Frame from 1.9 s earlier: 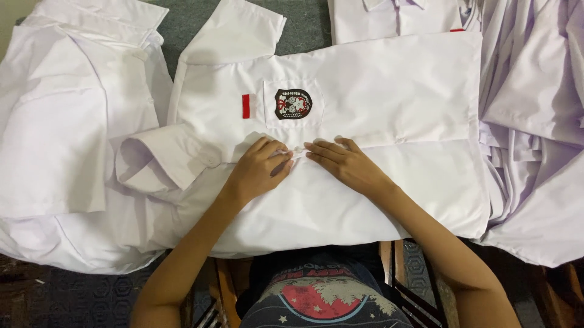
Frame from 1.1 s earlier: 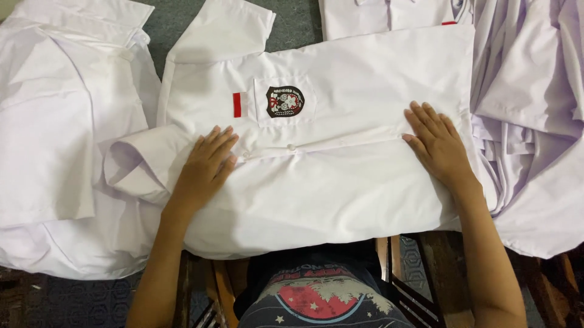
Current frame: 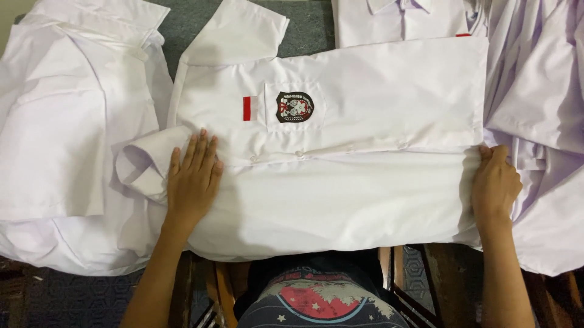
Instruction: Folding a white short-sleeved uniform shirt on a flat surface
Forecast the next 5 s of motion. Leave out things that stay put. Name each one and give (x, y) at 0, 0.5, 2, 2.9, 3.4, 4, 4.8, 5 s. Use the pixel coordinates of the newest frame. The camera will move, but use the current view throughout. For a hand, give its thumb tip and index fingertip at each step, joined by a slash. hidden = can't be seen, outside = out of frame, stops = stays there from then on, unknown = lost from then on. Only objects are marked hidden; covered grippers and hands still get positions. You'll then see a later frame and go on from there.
left hand: (219, 163)/(215, 135) (238, 145)/(231, 119) (241, 104)/(229, 76) (259, 90)/(257, 64) (229, 81)/(209, 57) (348, 151)/(344, 149) (347, 147)/(343, 147) (349, 145)/(345, 146)
right hand: (489, 147)/(494, 161) (492, 118)/(490, 135) (417, 103)/(418, 84) (390, 75)/(397, 45) (461, 64)/(482, 43) (358, 159)/(360, 158) (352, 155)/(355, 154) (352, 155)/(353, 153)

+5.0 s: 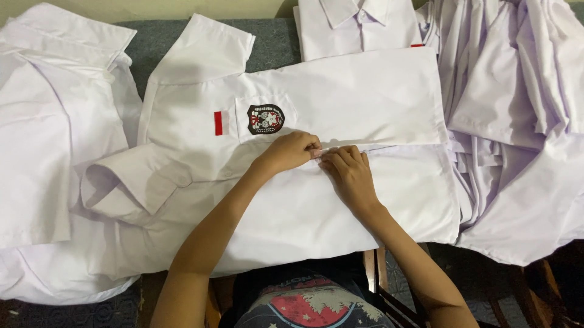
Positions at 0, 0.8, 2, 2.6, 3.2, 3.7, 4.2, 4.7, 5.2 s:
left hand: (318, 154)/(315, 155) (318, 157)/(317, 157) (311, 158)/(316, 152) stops

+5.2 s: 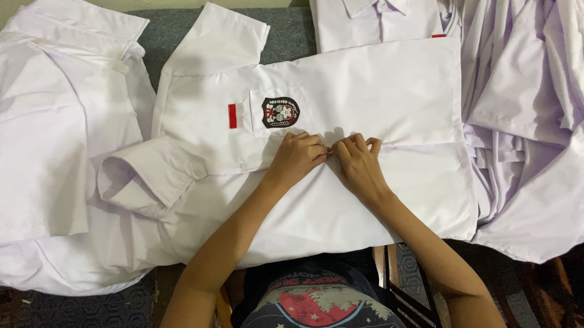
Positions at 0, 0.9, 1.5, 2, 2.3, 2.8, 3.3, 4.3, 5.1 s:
left hand: (327, 156)/(325, 154) (310, 218)/(316, 186) (251, 206)/(238, 177) (242, 212)/(222, 179) (238, 202)/(236, 174) (236, 192)/(238, 172) (263, 154)/(257, 128) (285, 192)/(285, 163) (282, 188)/(280, 158)
right hand: (338, 154)/(337, 155) (456, 136)/(454, 123) (462, 143)/(467, 153) (467, 143)/(473, 146) (440, 143)/(430, 133) (424, 157)/(411, 132) (293, 184)/(290, 152) (311, 184)/(307, 161) (297, 185)/(291, 166)

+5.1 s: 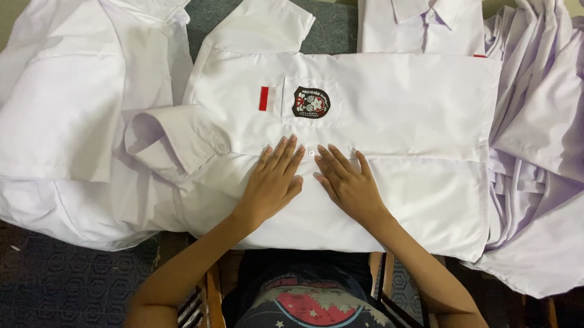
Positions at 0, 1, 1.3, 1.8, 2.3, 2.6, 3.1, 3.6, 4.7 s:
left hand: (301, 178)/(304, 147) (233, 150)/(229, 122) (232, 149)/(222, 121) (229, 149)/(221, 122) (233, 148)/(222, 120) (301, 152)/(302, 124) (404, 158)/(402, 154) (397, 147)/(396, 150) (402, 145)/(400, 148)
right hand: (317, 177)/(314, 157) (322, 172)/(316, 150) (345, 174)/(340, 150) (416, 172)/(415, 148) (460, 166)/(471, 145) (444, 171)/(452, 154) (422, 162)/(423, 158) (413, 157)/(415, 155) (412, 157)/(415, 156)

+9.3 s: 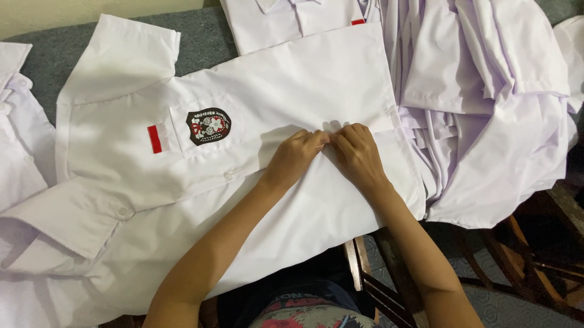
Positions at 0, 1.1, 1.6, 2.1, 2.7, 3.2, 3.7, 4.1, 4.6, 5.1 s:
left hand: (322, 147)/(325, 143) (320, 149)/(318, 142) (320, 148)/(321, 143) (323, 151)/(323, 148) (309, 141)/(306, 113) (310, 145)/(308, 114) (311, 146)/(307, 114) (309, 147)/(308, 116) (262, 136)/(247, 104) (174, 117)/(157, 89)
right hand: (332, 139)/(332, 142) (331, 139)/(329, 143) (329, 138)/(326, 142) (347, 148)/(347, 144) (384, 138)/(370, 121) (340, 161)/(329, 136) (330, 135)/(331, 104) (358, 108)/(370, 82) (348, 111)/(357, 83) (271, 79)/(269, 50)

